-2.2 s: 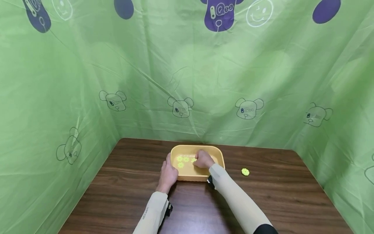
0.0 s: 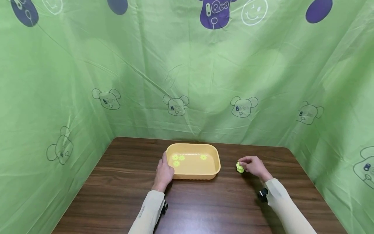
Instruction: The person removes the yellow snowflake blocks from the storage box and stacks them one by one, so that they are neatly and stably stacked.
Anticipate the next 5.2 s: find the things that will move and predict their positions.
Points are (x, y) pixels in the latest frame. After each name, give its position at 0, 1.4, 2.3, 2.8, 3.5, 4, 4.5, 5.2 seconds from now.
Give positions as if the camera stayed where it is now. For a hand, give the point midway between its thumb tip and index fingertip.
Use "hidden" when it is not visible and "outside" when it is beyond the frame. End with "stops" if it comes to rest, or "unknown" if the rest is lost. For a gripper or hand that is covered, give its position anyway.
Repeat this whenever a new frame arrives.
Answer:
right hand: (240, 164) (240, 168) (229, 155) (204, 149) (203, 159) (204, 161) (203, 161) (202, 152)

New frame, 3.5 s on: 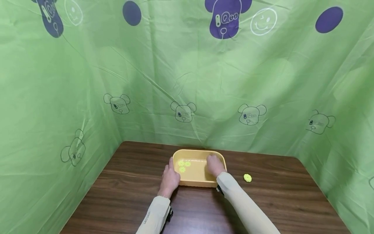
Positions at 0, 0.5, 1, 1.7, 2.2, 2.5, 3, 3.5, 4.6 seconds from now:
yellow snowflake block: hidden hidden (207, 165) (208, 158) (235, 158) (244, 166) (246, 172) (247, 175) (247, 176)
right hand: (210, 165) (211, 168) (210, 167) (209, 159) (235, 157) (245, 164) (247, 171) (247, 173) (248, 175)

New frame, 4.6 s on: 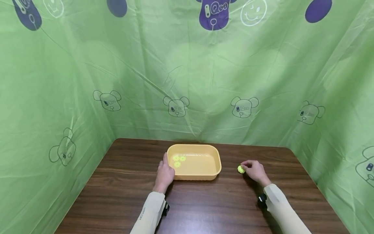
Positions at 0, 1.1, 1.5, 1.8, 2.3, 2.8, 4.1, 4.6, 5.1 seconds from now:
yellow snowflake block: (182, 159) (182, 159) (182, 159) (182, 159) (182, 159) (182, 160) (188, 160) (204, 149) (229, 150)
right hand: (242, 167) (241, 161) (218, 150) (194, 151) (180, 160) (181, 163) (186, 161) (203, 149) (230, 149)

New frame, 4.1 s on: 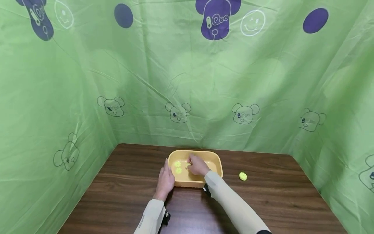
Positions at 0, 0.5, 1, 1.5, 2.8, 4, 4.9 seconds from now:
yellow snowflake block: (189, 165) (205, 154) (230, 156) (241, 171) (242, 175) stops
right hand: (187, 166) (204, 155) (231, 154) (243, 169) (241, 174) (240, 166) (184, 160)

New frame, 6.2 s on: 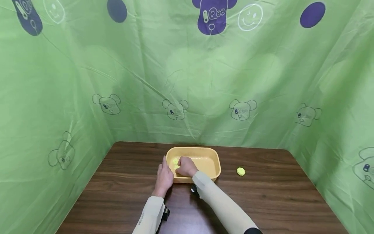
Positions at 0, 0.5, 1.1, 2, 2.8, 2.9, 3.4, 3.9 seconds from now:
yellow snowflake block: (177, 167) (186, 158) (230, 155) (241, 171) stops
right hand: (176, 171) (184, 158) (230, 154) (241, 169) (240, 170) (240, 170) (240, 166) (221, 150)

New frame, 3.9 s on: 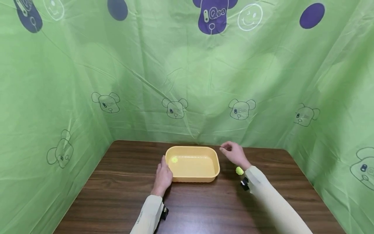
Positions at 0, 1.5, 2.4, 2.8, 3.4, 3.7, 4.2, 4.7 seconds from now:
yellow snowflake block: (175, 160) (174, 158) (178, 158) (194, 144) (232, 153) (238, 163) (240, 168) (239, 169)
right hand: (220, 149) (173, 162) (176, 162) (194, 146) (234, 153) (239, 162) (241, 166) (240, 167)

